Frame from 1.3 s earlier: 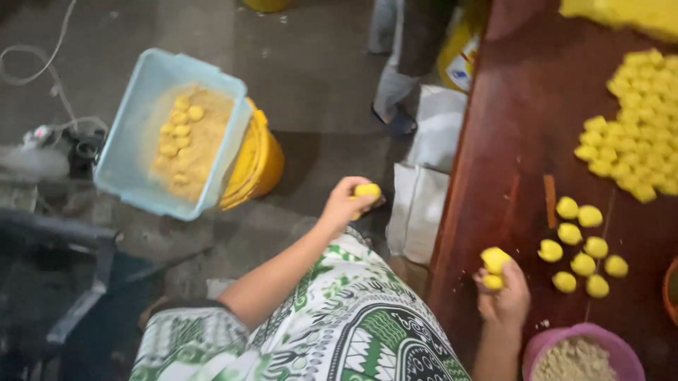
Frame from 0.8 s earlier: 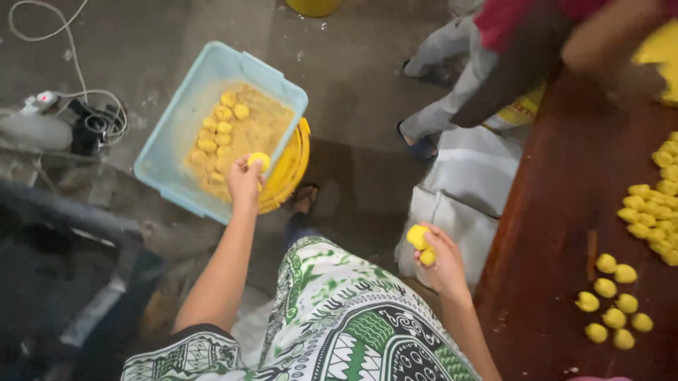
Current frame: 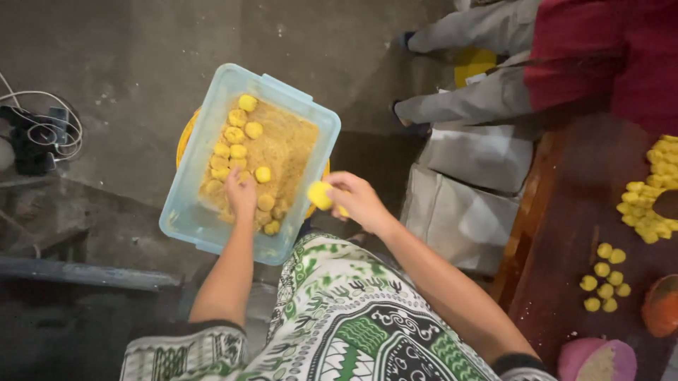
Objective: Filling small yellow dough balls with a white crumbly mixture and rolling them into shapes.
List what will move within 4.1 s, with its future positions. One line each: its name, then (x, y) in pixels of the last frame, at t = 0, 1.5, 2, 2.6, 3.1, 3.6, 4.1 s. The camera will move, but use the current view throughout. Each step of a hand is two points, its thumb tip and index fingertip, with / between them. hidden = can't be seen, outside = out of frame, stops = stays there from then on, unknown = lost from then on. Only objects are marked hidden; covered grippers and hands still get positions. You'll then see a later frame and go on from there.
yellow dough ball: (605, 251) (605, 251) (605, 251) outside outside outside hidden
yellow dough ball: (618, 256) (618, 256) (618, 256) (618, 256) outside outside hidden
yellow dough ball: (602, 269) (602, 269) (602, 269) (602, 269) (602, 269) (602, 269) outside
yellow dough ball: (592, 304) (592, 304) (592, 304) outside outside outside (673, 326)
yellow dough ball: (609, 305) (609, 305) (609, 305) (609, 305) outside outside (640, 303)
left hand: (248, 178)/(235, 168) (410, 148)/(418, 135) (610, 201)/(616, 192) (658, 210)/(661, 198) (671, 216)/outside (672, 191)/(654, 197) (642, 214)/(646, 207)
right hand: (331, 193)/(327, 187) (472, 245)/(470, 236) (609, 266)/(606, 260) (651, 257)/(655, 266) (664, 271)/(655, 275) (661, 284)/(660, 282) (603, 302)/(601, 295)

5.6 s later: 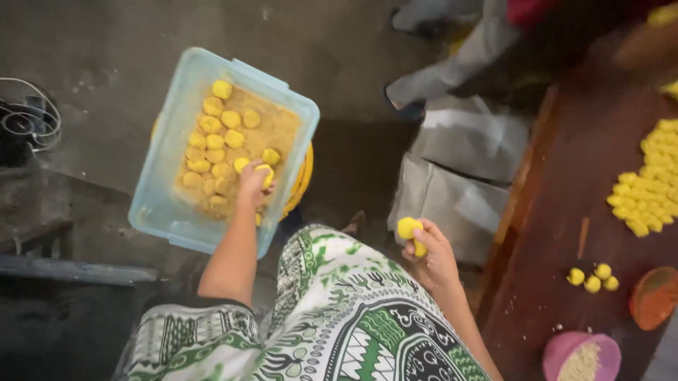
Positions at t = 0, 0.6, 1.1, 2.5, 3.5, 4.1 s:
yellow dough ball: (265, 176) (275, 168) (273, 164) hidden hidden hidden
yellow dough ball: (420, 248) (411, 252) (374, 218) hidden hidden hidden
yellow dough ball: (409, 228) (403, 234) (356, 213) hidden hidden hidden
yellow dough ball: (603, 271) (603, 271) (603, 271) (603, 271) (603, 271) outside
yellow dough ball: (592, 284) (592, 284) (592, 284) (592, 284) (592, 284) outside
left hand: (265, 165)/(264, 161) (274, 168)/(271, 157) (339, 198)/(346, 188) (233, 170)/(220, 157) (610, 204)/(624, 200) (649, 225)/(653, 221)
right hand: (416, 230)/(414, 224) (410, 235)/(407, 228) (364, 214)/(362, 205) (408, 263)/(407, 261) (633, 246)/(635, 240) (655, 252)/(653, 255)

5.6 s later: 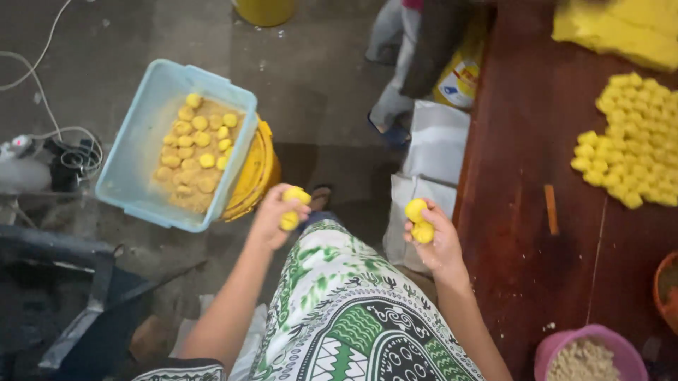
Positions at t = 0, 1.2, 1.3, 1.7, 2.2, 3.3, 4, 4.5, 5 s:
yellow dough ball: (423, 232) (381, 259) (369, 245) (338, 224) (300, 200) hidden hidden hidden hidden
yellow dough ball: (416, 210) (375, 236) (360, 223) (294, 197) hidden hidden hidden hidden hidden
yellow dough ball: (297, 197) (255, 147) (256, 143) hidden hidden hidden hidden hidden hidden
left hand: (296, 199)/(294, 188) (262, 144)/(249, 134) (272, 155)/(269, 152) (291, 196)/(293, 188) (244, 189)/(231, 176) (237, 156)/(231, 138) (270, 195)/(273, 181) (293, 186)/(297, 172) (301, 173)/(310, 163)
right hand: (426, 212)/(420, 203) (382, 234)/(377, 226) (366, 226)/(360, 217) (333, 207)/(335, 203) (298, 200)/(299, 189) (394, 298)/(393, 296) (410, 249)/(410, 245) (408, 230)/(407, 224) (389, 231)/(390, 225)

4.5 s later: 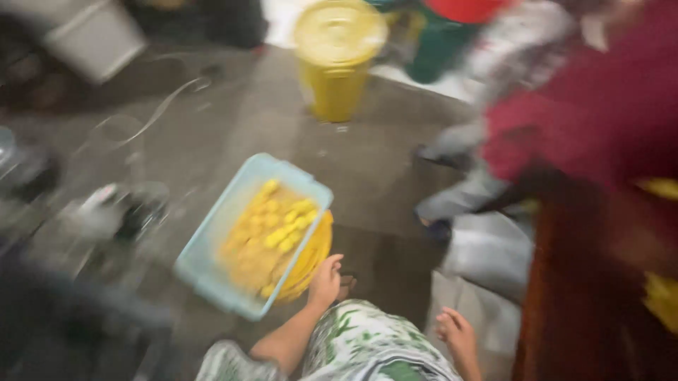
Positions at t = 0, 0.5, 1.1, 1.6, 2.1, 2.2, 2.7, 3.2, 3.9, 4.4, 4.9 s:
heap of crumb-coated dough balls: (271, 231) (271, 231) (271, 231) (271, 231) (271, 231) (271, 231) (271, 231) (271, 231) (271, 231) (211, 236) (211, 218)
left hand: (332, 273)/(337, 259) (340, 260)/(348, 250) (332, 266)/(339, 254) (319, 301)/(322, 287) (479, 280)/(494, 273) (503, 283)/(522, 276) (441, 273)/(458, 260) (222, 263)/(222, 252) (254, 287)/(252, 278) (233, 243)/(228, 238) (247, 239)/(243, 232)
right hand: (444, 319)/(442, 313) (429, 321)/(429, 314) (514, 378)/(513, 370) (528, 352)/(530, 344) (511, 351)/(511, 346) (512, 360)/(511, 354) (535, 379)/(536, 372) (495, 355)/(497, 347) (400, 372)/(400, 365) (401, 378)/(401, 371) outside

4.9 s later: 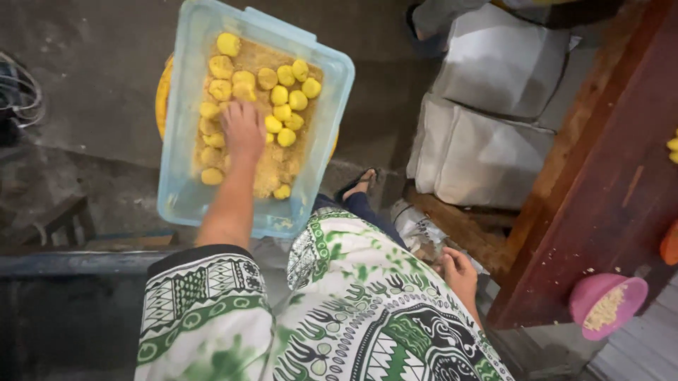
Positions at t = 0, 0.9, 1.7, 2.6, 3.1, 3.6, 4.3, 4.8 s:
heap of crumb-coated dough balls: (249, 111) (252, 127) (259, 121) (268, 128) (253, 130) (248, 122) (232, 144) (262, 116)
left hand: (264, 124)/(257, 115) (280, 167)/(278, 154) (299, 142)/(298, 144) (300, 152)/(298, 150) (277, 133)/(257, 139) (285, 100)/(272, 101) (218, 130)/(208, 119) (295, 86)/(292, 62)
right hand: (446, 259)/(443, 253) (434, 268)/(432, 262) (426, 265)/(423, 260) (429, 275)/(427, 271) (426, 273)/(424, 269) (431, 273)/(430, 268) (415, 270)/(415, 266) (413, 277)/(412, 272)

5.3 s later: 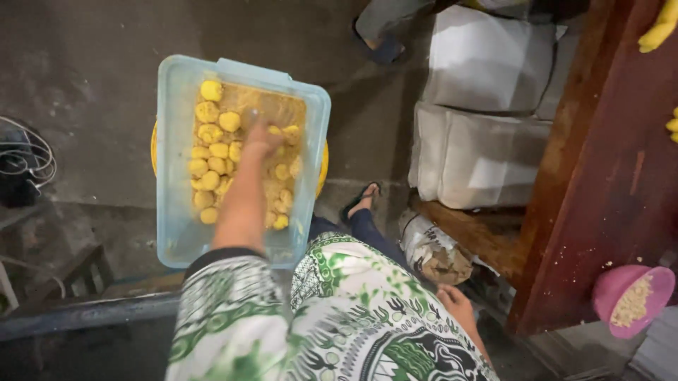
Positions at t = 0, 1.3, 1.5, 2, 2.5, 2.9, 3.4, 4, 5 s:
heap of crumb-coated dough balls: (228, 159) (242, 148) (239, 152) (244, 144) (230, 172) (269, 173) (258, 172) (284, 189) (261, 176)
left hand: (278, 131)/(276, 122) (279, 144)/(278, 136) (273, 143)/(262, 131) (299, 165)/(298, 151) (299, 202)/(298, 200) (325, 214)/(326, 212) (271, 137)/(266, 137) (277, 159)/(271, 158) (315, 198)/(317, 192)
right hand: (440, 291)/(438, 286) (446, 277)/(446, 274) (452, 269)/(451, 266) (452, 265)/(452, 260) (438, 228)/(437, 223) (425, 216)/(424, 210) unknown

